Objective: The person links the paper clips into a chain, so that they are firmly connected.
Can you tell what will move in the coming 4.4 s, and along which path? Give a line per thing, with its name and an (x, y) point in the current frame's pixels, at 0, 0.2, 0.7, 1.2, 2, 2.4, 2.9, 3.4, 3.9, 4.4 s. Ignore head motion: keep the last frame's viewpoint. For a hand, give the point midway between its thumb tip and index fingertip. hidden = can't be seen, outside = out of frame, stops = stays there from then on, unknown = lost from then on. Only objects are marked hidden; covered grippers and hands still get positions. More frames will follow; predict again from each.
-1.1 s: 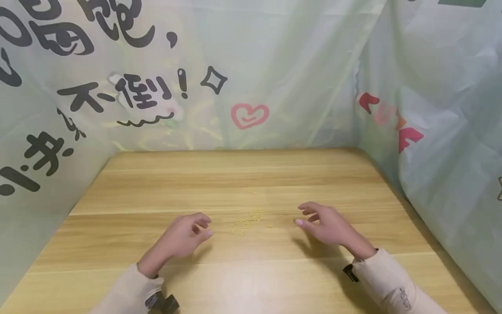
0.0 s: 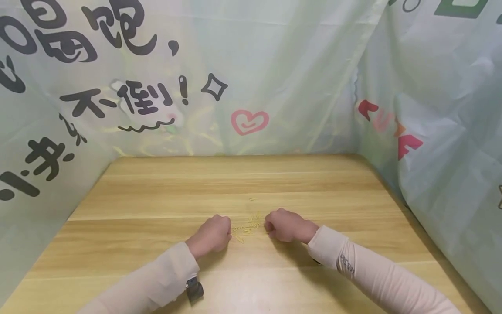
yellow paper clip: hidden hidden (239, 204) (243, 202) (250, 191) (251, 194) (252, 197) (253, 198) (252, 197) (249, 189)
yellow paper clip: hidden hidden hidden (265, 202) (263, 190) (259, 194) (258, 197) (259, 198) (258, 195) (255, 186)
left hand: (231, 240) (231, 238) (241, 210) (244, 207) (251, 195) (252, 195) (254, 197) (255, 199) (254, 198) (249, 194)
right hand: (277, 236) (281, 234) (280, 234) (273, 207) (269, 194) (266, 197) (265, 198) (266, 198) (264, 195) (264, 188)

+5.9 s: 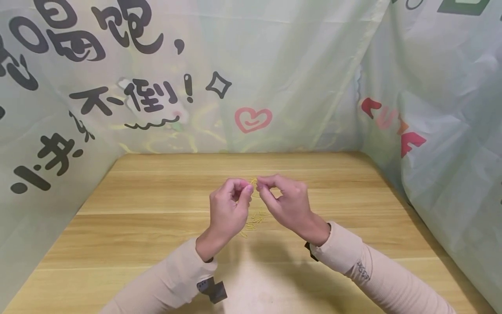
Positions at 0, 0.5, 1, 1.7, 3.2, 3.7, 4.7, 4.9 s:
yellow paper clip: (252, 184) (251, 184) (253, 184) (253, 184) (259, 192) (259, 195) (261, 200) (262, 201)
yellow paper clip: (256, 182) (255, 183) (257, 183) (257, 184) (263, 191) (264, 193) (265, 195) (268, 196)
left hand: (254, 187) (253, 186) (257, 189) (257, 190) (263, 196) (262, 200) (263, 204) (264, 205)
right hand: (264, 184) (263, 183) (266, 184) (266, 188) (266, 190) (270, 194) stops

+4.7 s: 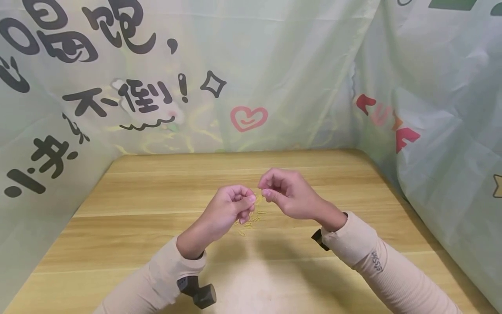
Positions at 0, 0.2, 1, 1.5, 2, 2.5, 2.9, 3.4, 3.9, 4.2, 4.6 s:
yellow paper clip: (256, 198) (258, 200) (253, 195) (253, 196) (254, 199) (255, 194) (252, 190) (250, 185) stops
yellow paper clip: (260, 193) (263, 194) (257, 192) (257, 194) (257, 200) (262, 189) (258, 186) (257, 184) (254, 185) stops
left hand: (259, 202) (260, 203) (254, 196) (255, 199) (257, 203) (255, 199) (253, 195) (249, 188) stops
right hand: (266, 192) (268, 189) (259, 191) (261, 195) (265, 196) (270, 187) (267, 186) (265, 180) (262, 190) (263, 191) (258, 188)

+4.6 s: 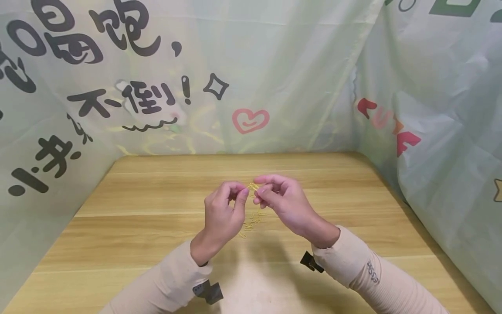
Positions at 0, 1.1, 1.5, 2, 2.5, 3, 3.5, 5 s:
yellow paper clip: (249, 188) (249, 187) (250, 189) (252, 192) (250, 195) (243, 200) (229, 206) (235, 201)
yellow paper clip: (254, 187) (253, 186) (252, 186) (254, 188) (256, 193) (251, 192) (233, 198) (242, 194)
left hand: (249, 190) (249, 189) (251, 190) (253, 194) (252, 199) (247, 205) (237, 203) (243, 199)
right hand: (260, 189) (257, 188) (256, 188) (256, 189) (262, 193) (256, 193) (261, 212) (257, 194)

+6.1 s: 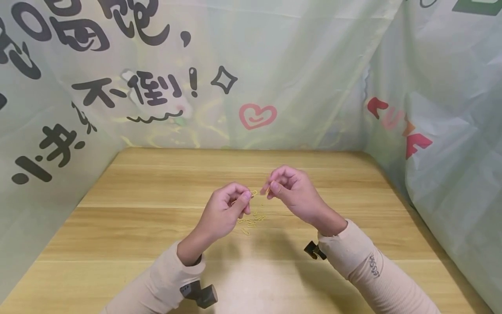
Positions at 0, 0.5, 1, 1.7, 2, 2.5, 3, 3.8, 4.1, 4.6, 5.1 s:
yellow paper clip: (253, 193) (253, 193) (252, 190) (253, 190) (254, 191) (252, 191) (253, 196) (256, 202) stops
yellow paper clip: (267, 190) (264, 191) (261, 187) (258, 188) (258, 188) (256, 191) (257, 197) (262, 201) stops
left hand: (255, 197) (254, 197) (254, 197) (255, 197) (257, 198) (256, 199) (257, 204) stops
right hand: (271, 185) (271, 190) (267, 190) (266, 189) (265, 188) (262, 191) (260, 201) (270, 204) (273, 201) (270, 198) (270, 197)

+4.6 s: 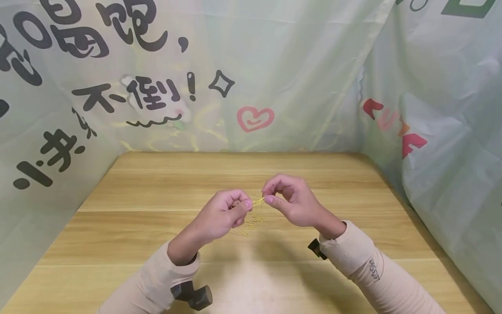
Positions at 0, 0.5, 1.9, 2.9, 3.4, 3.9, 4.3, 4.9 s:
yellow paper clip: (254, 203) (254, 201) (252, 193) (253, 196) (250, 193) (251, 193) (252, 190) (254, 190)
yellow paper clip: (261, 200) (260, 198) (260, 191) (260, 194) (257, 196) (255, 196) (256, 191) (258, 190)
left hand: (255, 210) (255, 206) (251, 201) (253, 204) (250, 198) (254, 198) stops

